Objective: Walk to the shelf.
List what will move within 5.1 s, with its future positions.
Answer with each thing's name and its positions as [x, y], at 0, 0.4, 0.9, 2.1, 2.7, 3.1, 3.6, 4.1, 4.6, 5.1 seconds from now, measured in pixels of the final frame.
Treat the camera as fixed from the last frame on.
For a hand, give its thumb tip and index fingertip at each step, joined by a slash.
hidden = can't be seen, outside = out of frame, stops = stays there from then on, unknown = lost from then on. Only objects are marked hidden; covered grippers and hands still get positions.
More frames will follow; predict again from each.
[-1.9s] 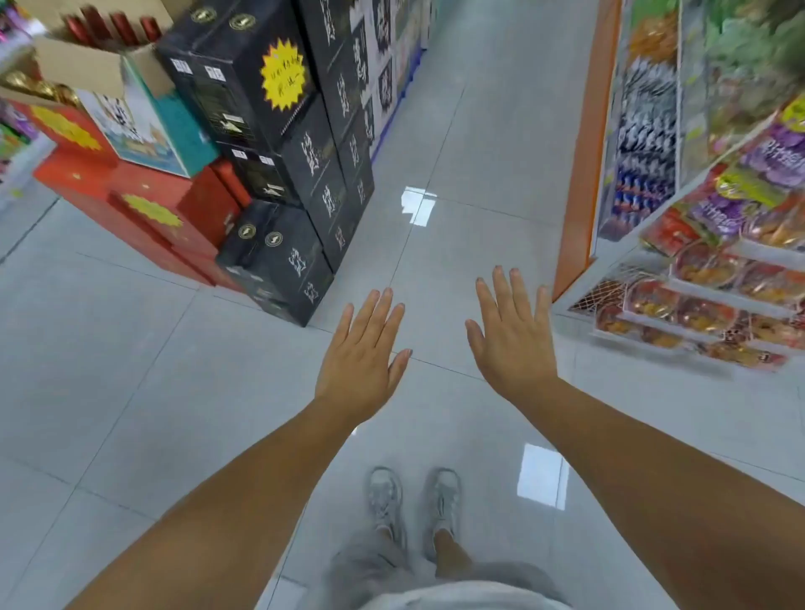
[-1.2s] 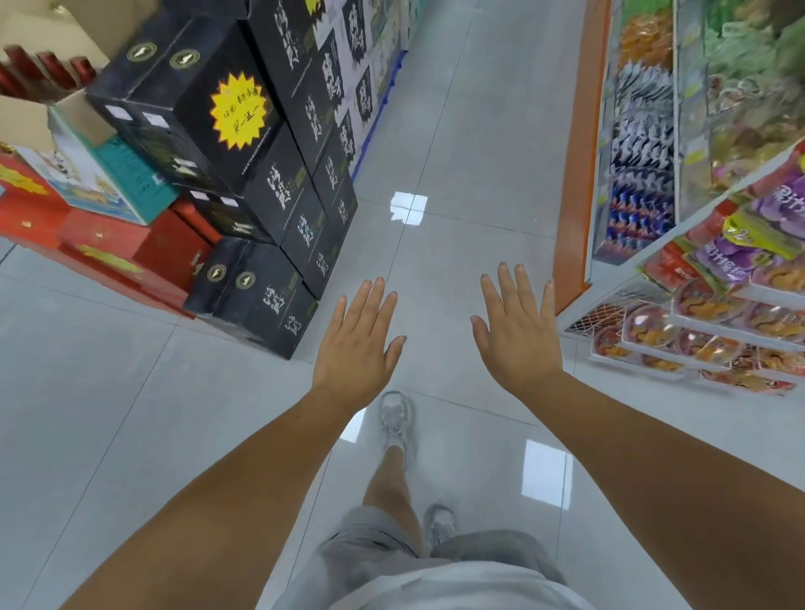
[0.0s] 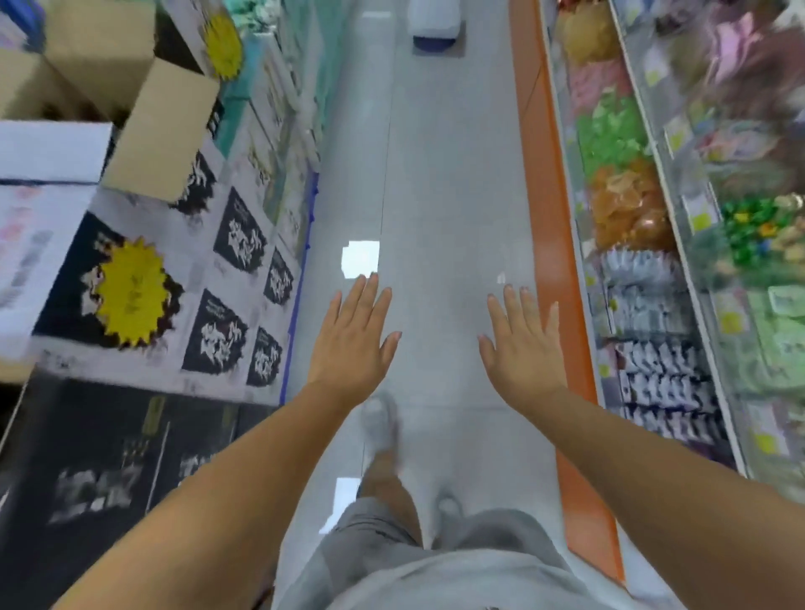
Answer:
left hand: [393, 329]/[381, 288] [376, 125]/[372, 105] outside outside outside outside outside outside outside outside
right hand: [484, 330]/[496, 289] [451, 146]/[464, 124] [475, 15]/outside outside outside outside outside outside outside outside

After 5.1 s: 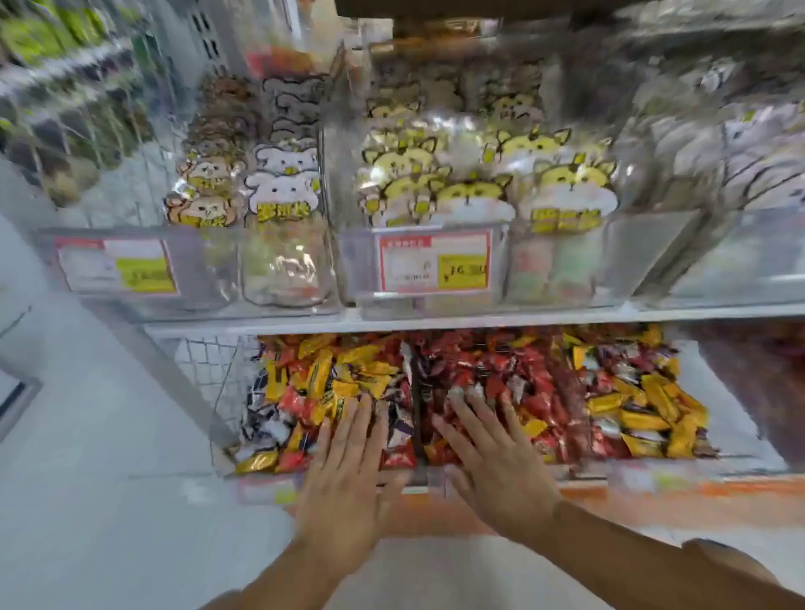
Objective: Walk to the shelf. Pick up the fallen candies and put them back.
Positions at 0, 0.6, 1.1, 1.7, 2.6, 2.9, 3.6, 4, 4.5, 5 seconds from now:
bunch of red wrapped candies: hidden hidden hidden [343, 439] [300, 407] [291, 426] [289, 455] [300, 431] [453, 378] hidden
bunch of red wrapped candies: hidden hidden hidden hidden [355, 446] [344, 428] [327, 450] [352, 423] [492, 367] hidden
left hand: [402, 473]/[379, 414] [398, 491]/[376, 433] [331, 470]/[320, 416] [349, 454]/[349, 408] [306, 396]/[302, 394] [308, 439]/[311, 429] [306, 474]/[281, 475] [314, 446]/[317, 442] [462, 386]/[469, 355] [405, 475]/[409, 434]
right hand: [445, 467]/[440, 418] [438, 462]/[443, 416] [393, 453]/[372, 400] [385, 419]/[362, 404] [349, 458]/[336, 440] [338, 437]/[335, 427] [323, 469]/[312, 462] [342, 438]/[340, 427] [481, 378]/[478, 355] [441, 464]/[437, 446]

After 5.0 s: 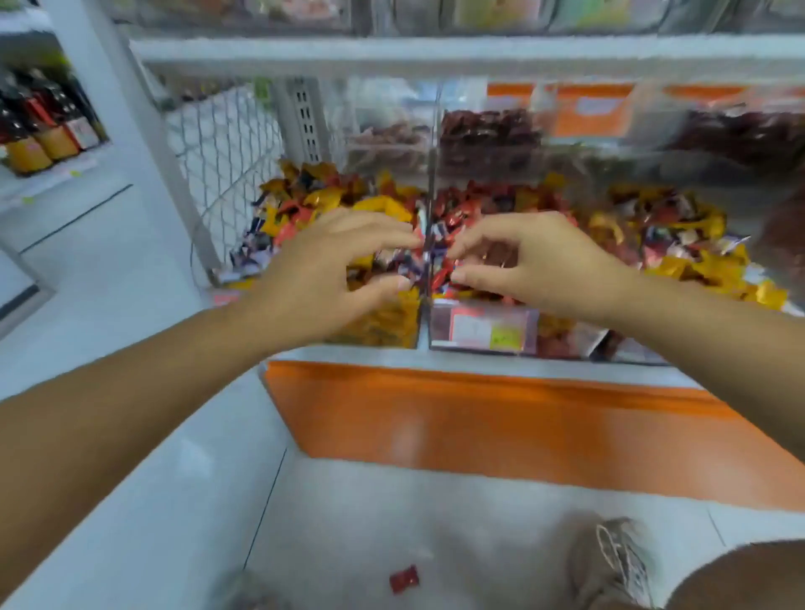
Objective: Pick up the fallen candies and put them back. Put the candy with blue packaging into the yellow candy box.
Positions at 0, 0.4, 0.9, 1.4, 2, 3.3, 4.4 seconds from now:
red wrapped candy: [404, 580] [404, 580] [400, 589] [384, 499] [460, 210] hidden hidden
left hand: [408, 277]/[417, 240] [349, 502]/[359, 467] [363, 591]/[366, 547] [350, 498]/[352, 466] [355, 280]/[365, 248] [279, 204]/[288, 177] [284, 174]/[295, 173]
right hand: [453, 275]/[449, 261] [396, 494]/[391, 479] [399, 606]/[396, 571] [373, 503]/[375, 496] [458, 238]/[459, 221] [309, 216]/[289, 199] [345, 165]/[342, 166]

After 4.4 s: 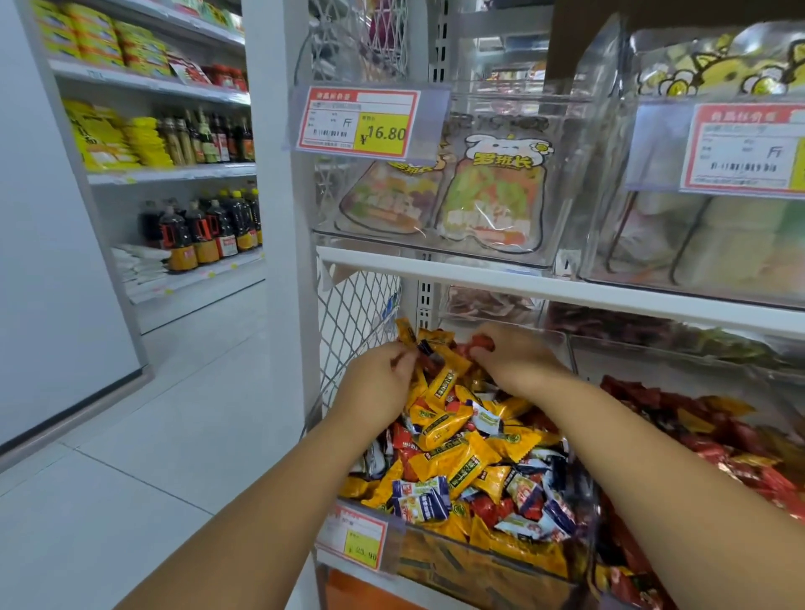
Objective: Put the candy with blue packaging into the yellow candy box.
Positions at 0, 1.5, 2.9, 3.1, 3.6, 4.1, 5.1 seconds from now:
bunch of red wrapped candies: hidden hidden [467, 356] [506, 357] [613, 366] hidden hidden
red wrapped candy: hidden hidden [404, 437] [416, 414] hidden hidden [453, 457]
left hand: [412, 346]/[419, 343] [554, 367]/[554, 347] [408, 432]/[408, 433] [407, 408]/[413, 411] [421, 429]/[431, 432] [417, 461]/[426, 458] [441, 428]/[466, 446]
right hand: [473, 341]/[468, 340] [666, 386]/[651, 381] [446, 359]/[439, 363] [484, 361]/[459, 362] [596, 364]/[595, 365] [458, 410]/[442, 407] [516, 512]/[468, 491]

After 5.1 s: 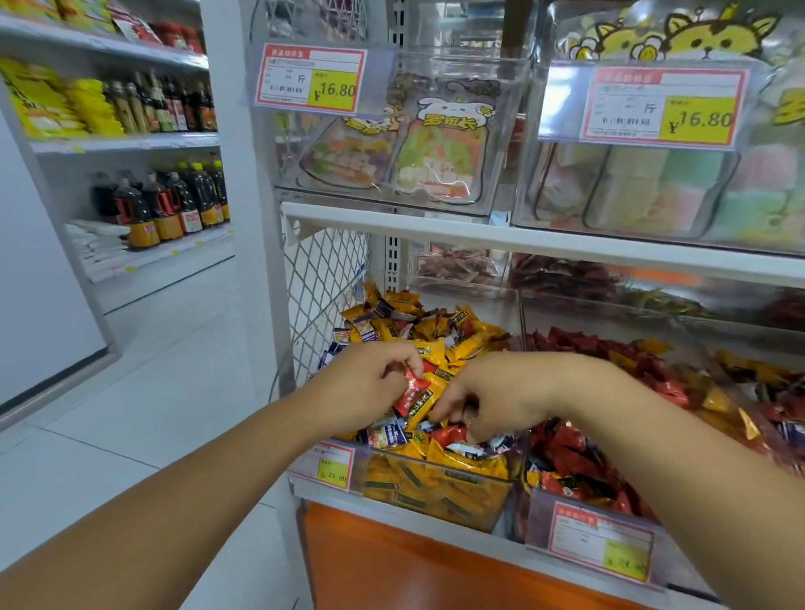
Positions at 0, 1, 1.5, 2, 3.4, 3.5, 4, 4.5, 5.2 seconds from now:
red wrapped candy: [411, 392] [506, 348] hidden hidden hidden hidden hidden hidden hidden
bunch of blue and white candies: hidden hidden hidden hidden [416, 366] [407, 344] [377, 337] [378, 398] [369, 396]
bunch of blue and white candies: hidden hidden hidden hidden hidden hidden [450, 361] [429, 395] [424, 404]
left hand: [402, 370]/[422, 382] [506, 321]/[501, 332] [513, 334]/[514, 338] [433, 406]/[452, 388] [430, 377]/[403, 379] [419, 354]/[408, 359] [381, 348]/[384, 349] [400, 438]/[363, 408] [389, 436]/[372, 407]
right hand: [465, 434]/[426, 422] [529, 343]/[526, 331] [584, 336]/[570, 326] [459, 431]/[451, 372] [451, 406]/[467, 383] [453, 404]/[469, 384] [444, 372]/[436, 362] [424, 414]/[412, 399] [416, 426]/[405, 414]

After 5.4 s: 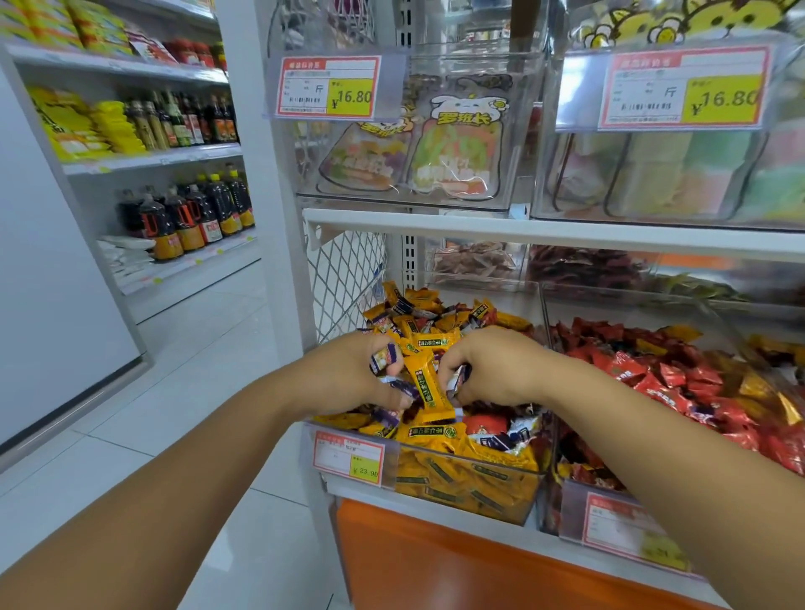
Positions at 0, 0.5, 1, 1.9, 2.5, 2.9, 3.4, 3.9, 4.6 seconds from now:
bunch of blue and white candies: [389, 369] [468, 310] outside hidden hidden hidden hidden hidden hidden
bunch of blue and white candies: [458, 379] [563, 313] outside hidden hidden hidden hidden hidden hidden
red wrapped candy: hidden hidden hidden hidden [476, 425] [497, 353] [475, 385] [615, 314] hidden
red wrapped candy: hidden hidden hidden hidden [441, 405] [441, 405] [443, 391] [538, 318] hidden
left hand: [416, 402]/[393, 377] [505, 335]/[473, 317] outside [485, 363]/[498, 348] [429, 402]/[443, 384] [439, 402]/[420, 389] [452, 407]/[448, 388] [546, 325]/[541, 326] [475, 409]/[479, 396]
right hand: [443, 404]/[434, 390] [546, 323]/[549, 311] outside [635, 356]/[622, 344] [483, 430]/[457, 423] [501, 363]/[490, 348] [482, 387]/[470, 379] [615, 336]/[613, 313] [506, 374]/[488, 370]

